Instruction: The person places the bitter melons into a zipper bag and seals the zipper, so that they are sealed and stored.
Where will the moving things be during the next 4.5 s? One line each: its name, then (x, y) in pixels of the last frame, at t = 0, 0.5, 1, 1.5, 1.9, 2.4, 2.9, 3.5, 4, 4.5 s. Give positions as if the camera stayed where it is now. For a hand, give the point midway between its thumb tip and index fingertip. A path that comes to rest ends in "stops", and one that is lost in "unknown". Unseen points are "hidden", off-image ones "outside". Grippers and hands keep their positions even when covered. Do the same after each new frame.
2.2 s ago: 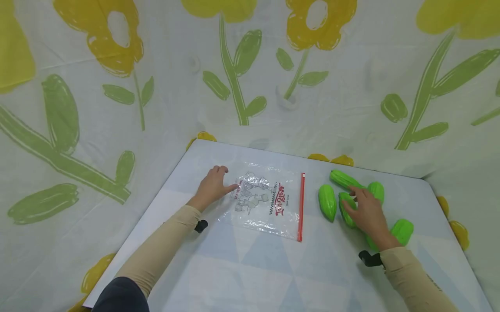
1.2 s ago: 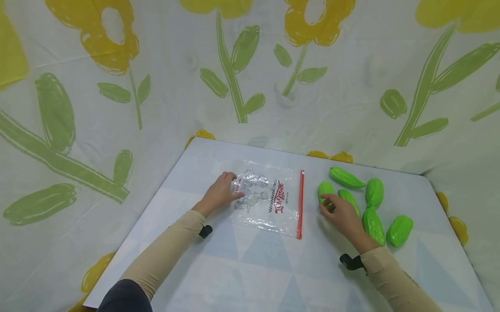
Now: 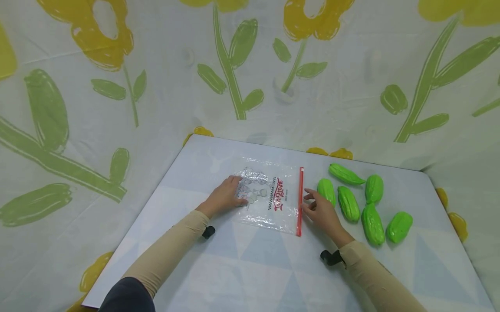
left hand: (243, 190) (239, 192) (239, 192) (252, 189) (268, 191) (286, 191) (294, 191) (293, 192) (291, 193) (287, 191)

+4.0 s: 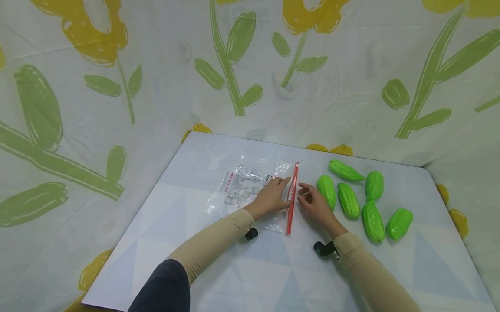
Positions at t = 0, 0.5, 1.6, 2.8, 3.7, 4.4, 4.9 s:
left hand: (290, 190) (286, 189) (284, 194) (282, 181) (281, 177) (281, 179) (282, 181)

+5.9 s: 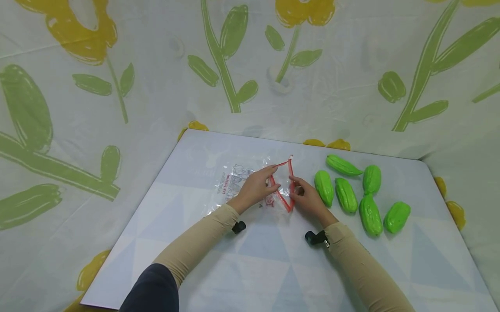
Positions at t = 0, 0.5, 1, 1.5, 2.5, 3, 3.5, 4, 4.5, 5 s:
green bitter melon: (324, 188) (324, 188) (324, 188) (324, 188) (323, 188) (323, 188) (321, 189) (316, 189) (310, 192) (308, 193)
right hand: (288, 186) (287, 186) (290, 186) (300, 184) (323, 181) (322, 185) (321, 186) (315, 186) (309, 190) (307, 192)

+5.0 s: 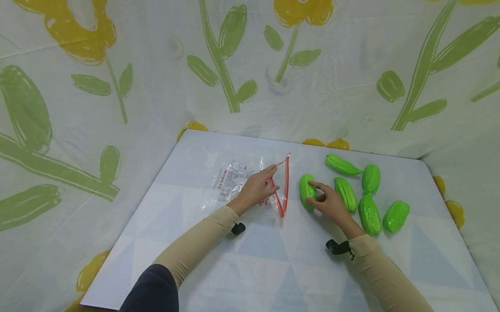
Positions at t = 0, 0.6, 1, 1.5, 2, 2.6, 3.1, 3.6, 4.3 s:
green bitter melon: (308, 192) (307, 190) (303, 187) (297, 186) (292, 186) (288, 188) (285, 188) stops
right hand: (306, 192) (307, 189) (303, 188) (299, 188) (293, 189) (289, 188) (285, 188) stops

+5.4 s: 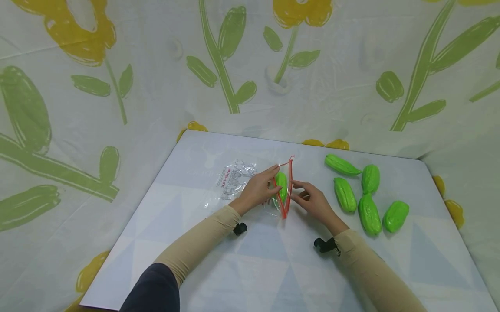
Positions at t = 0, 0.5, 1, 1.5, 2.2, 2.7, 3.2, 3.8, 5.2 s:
green bitter melon: (345, 195) (345, 195) (345, 195) (345, 195) (344, 196) (343, 196) (332, 195) (319, 195) (313, 192)
right hand: (290, 190) (305, 191) (322, 192) (336, 190) (344, 192) (341, 193) (330, 193) (317, 192) (311, 194)

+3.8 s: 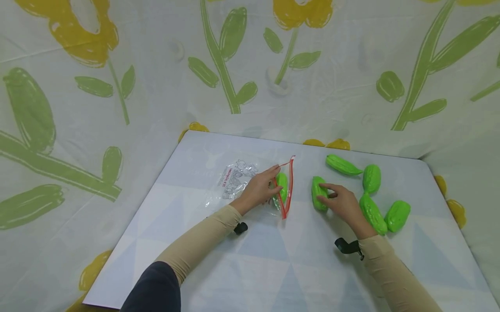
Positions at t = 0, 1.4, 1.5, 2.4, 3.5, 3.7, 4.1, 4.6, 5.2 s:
green bitter melon: (320, 194) (314, 192) (313, 191) (302, 190) (290, 191) (290, 190) (289, 187) (287, 187) (285, 188)
right hand: (318, 192) (312, 194) (311, 193) (302, 198) (291, 196) (289, 195) (288, 191) stops

